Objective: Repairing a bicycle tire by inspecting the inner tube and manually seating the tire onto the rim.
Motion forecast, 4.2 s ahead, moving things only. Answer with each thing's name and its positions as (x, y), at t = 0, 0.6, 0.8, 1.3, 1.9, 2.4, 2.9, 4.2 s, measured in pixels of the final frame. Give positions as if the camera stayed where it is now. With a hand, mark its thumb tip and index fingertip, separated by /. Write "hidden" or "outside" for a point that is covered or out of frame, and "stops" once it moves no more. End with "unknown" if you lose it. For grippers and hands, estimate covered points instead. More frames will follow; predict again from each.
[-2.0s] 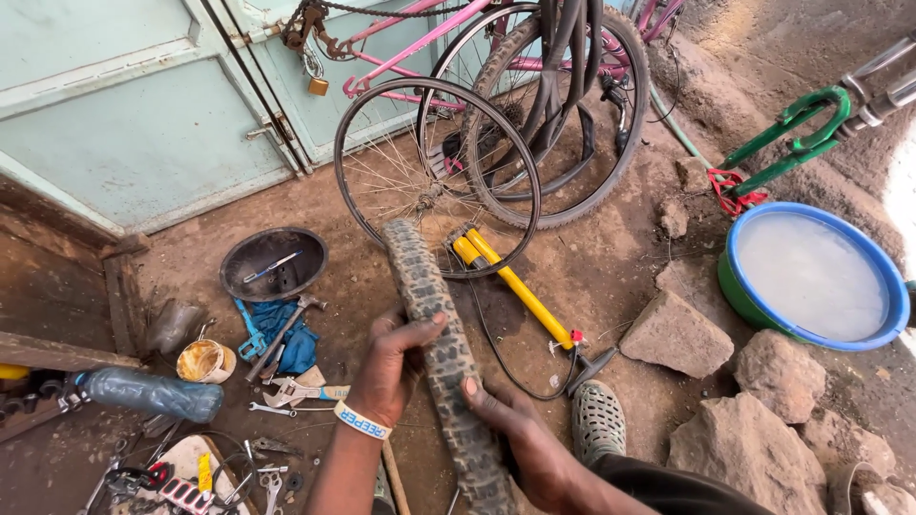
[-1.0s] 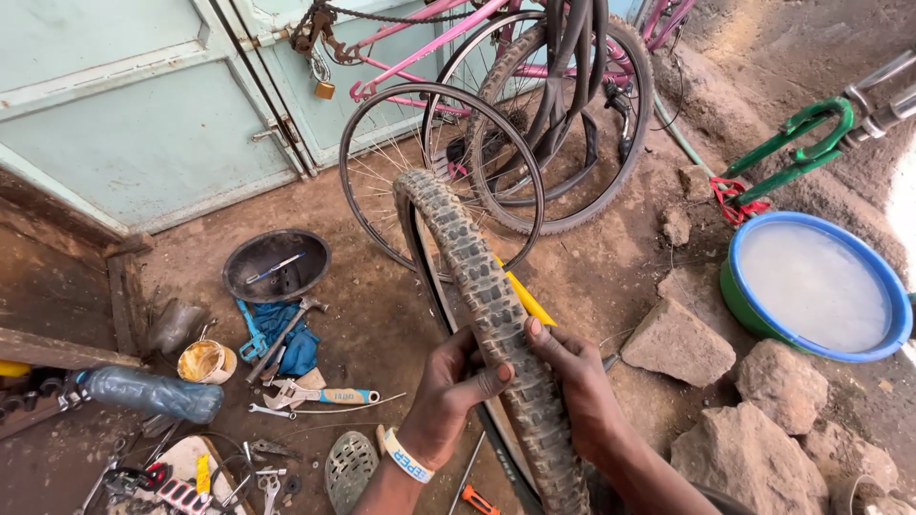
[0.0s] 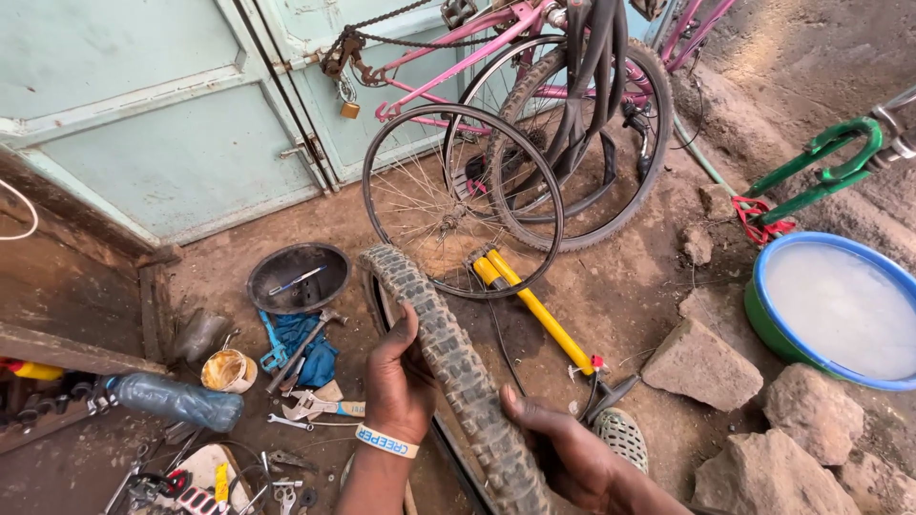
knobby bicycle tire with block tread: (458, 375) (504, 343) (510, 357) (487, 355) (458, 363) (513, 353) (463, 366) (483, 355)
left hand: (412, 308)/(420, 306) (518, 368)/(531, 346) (526, 365)/(534, 340) (484, 330)/(492, 324) (400, 311)/(434, 304) (567, 406)/(552, 352) (467, 350)/(459, 324) (499, 358)/(499, 331)
right hand: (505, 395)/(484, 415) (536, 339)/(544, 352) (529, 339)/(515, 355) (518, 354)/(495, 376) (514, 356)/(525, 404) (553, 321)/(530, 360) (498, 387)/(475, 395) (519, 354)/(482, 371)

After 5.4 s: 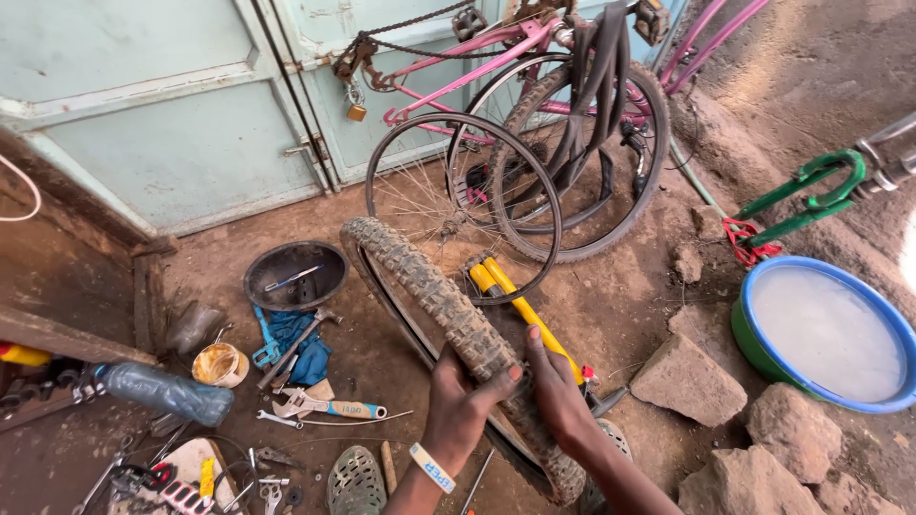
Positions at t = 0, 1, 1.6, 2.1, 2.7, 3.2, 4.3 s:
knobby bicycle tire with block tread: (465, 351) (442, 358) (473, 362) (450, 372) (388, 341) (350, 319) (173, 248)
left hand: (519, 372)/(494, 330) (391, 320)/(390, 321) (465, 341)/(465, 327) (408, 317)/(415, 306) (341, 338)/(358, 333) (218, 347)/(249, 310) (154, 372)/(148, 370)
right hand: (533, 332)/(522, 376) (529, 338)/(531, 386) (508, 346)/(466, 371) (456, 461)/(481, 394) (419, 448)/(432, 402) (343, 418)/(365, 400) (29, 227)/(84, 201)

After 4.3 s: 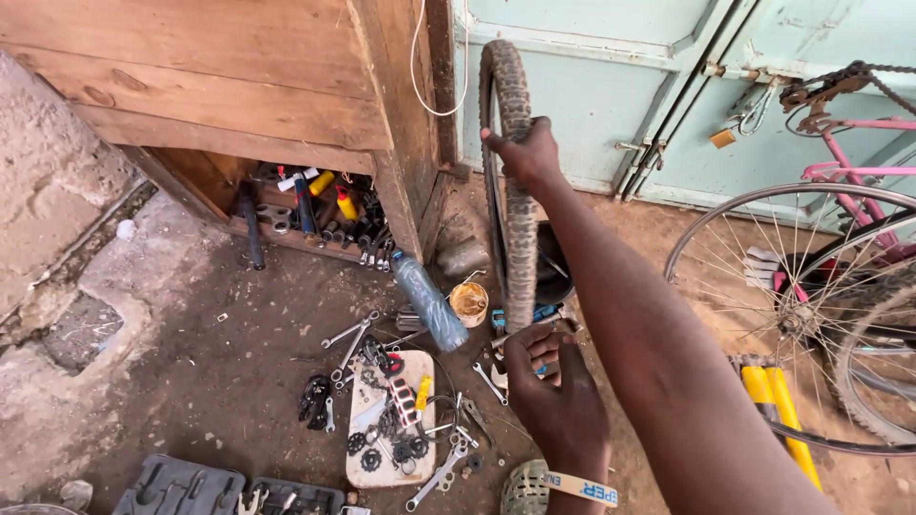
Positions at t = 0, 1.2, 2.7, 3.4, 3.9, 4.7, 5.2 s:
knobby bicycle tire with block tread: (511, 193) (492, 217) stops
left hand: (564, 340)/(557, 334) (830, 454)/(811, 437) outside outside/(915, 510) outside/(888, 497) outside outside
right hand: (484, 137)/(519, 132) outside outside outside outside outside outside

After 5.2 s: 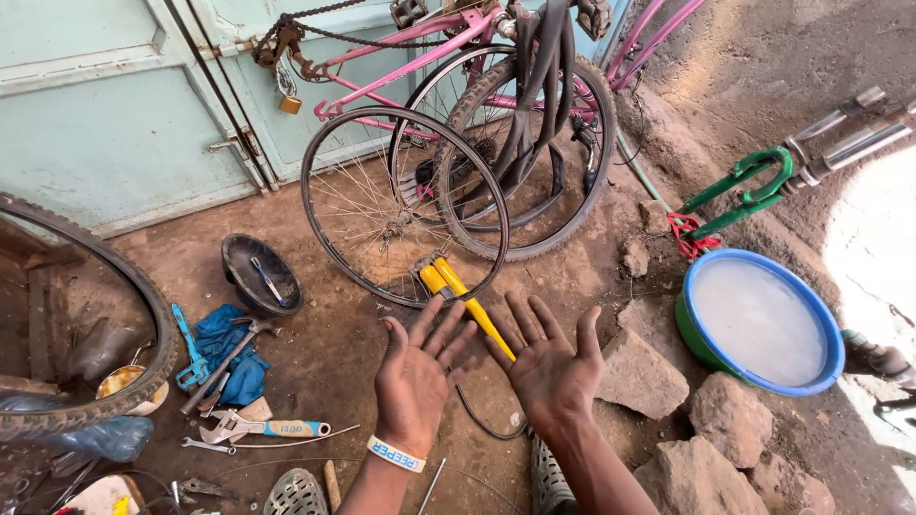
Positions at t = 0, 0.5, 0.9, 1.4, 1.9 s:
knobby bicycle tire with chevron tread: (525, 157) (525, 157) (525, 157) (525, 157) (531, 130)
left hand: (389, 322)/(439, 294) (446, 352)/(444, 346) (449, 355)/(448, 353) unknown
right hand: (595, 309)/(527, 295) (559, 300)/(512, 303) (527, 270)/(525, 275) (482, 122)/(496, 120) (501, 90)/(566, 88)

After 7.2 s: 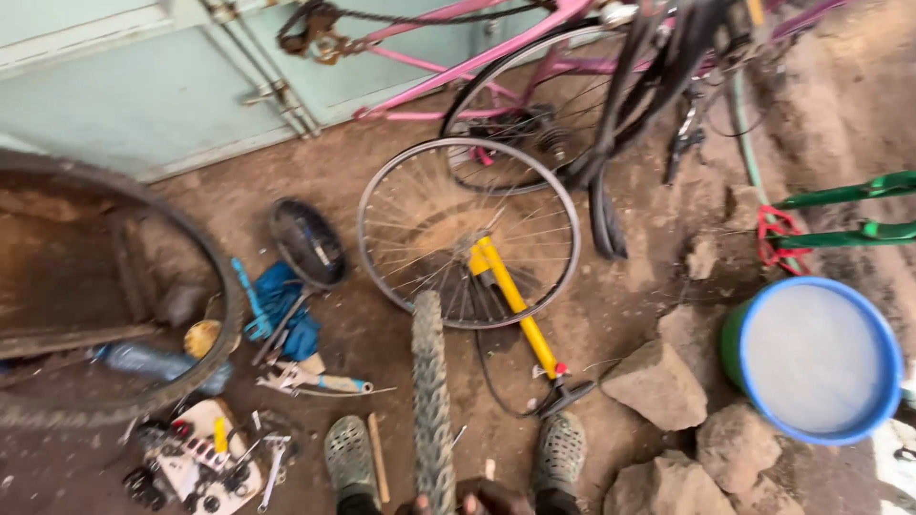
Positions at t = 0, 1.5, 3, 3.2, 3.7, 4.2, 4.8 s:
knobby bicycle tire with chevron tread: (434, 415) outside outside outside outside outside outside
right hand: (477, 485)/(457, 490) outside/(432, 502) outside outside outside (447, 505)/(442, 484) outside

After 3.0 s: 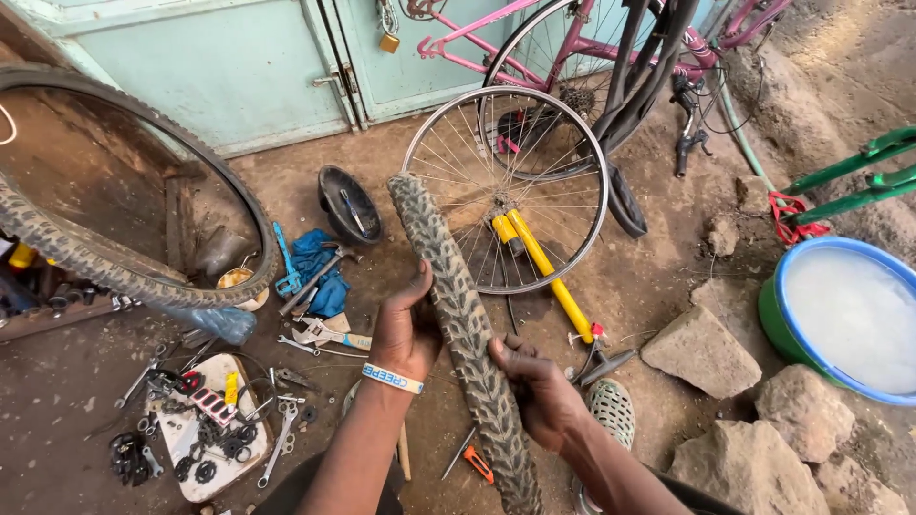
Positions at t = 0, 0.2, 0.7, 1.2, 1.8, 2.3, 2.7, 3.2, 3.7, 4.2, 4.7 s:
knobby bicycle tire with chevron tread: (465, 336) (482, 339) (445, 336) (492, 322) (441, 324) (469, 313) (454, 315) (468, 302) (468, 293) (452, 304) (476, 304)
left hand: (431, 264)/(442, 255) (447, 276)/(462, 272) (424, 267)/(438, 263) (468, 273)/(487, 285) (414, 267)/(436, 266) (456, 288)/(492, 277) (445, 294)/(450, 274) (446, 288)/(485, 280) (485, 310)/(489, 291) (447, 285)/(459, 274) (510, 319)/(502, 300)
right hand: (491, 351)/(479, 341) (509, 344)/(489, 325) (470, 380)/(451, 378) (511, 301)/(501, 304) (465, 373)/(437, 372) (494, 296)/(480, 311) (491, 335)/(465, 342) (494, 308)/(498, 307) (500, 301)/(484, 305) (476, 348)/(459, 341) (491, 263)/(484, 282)

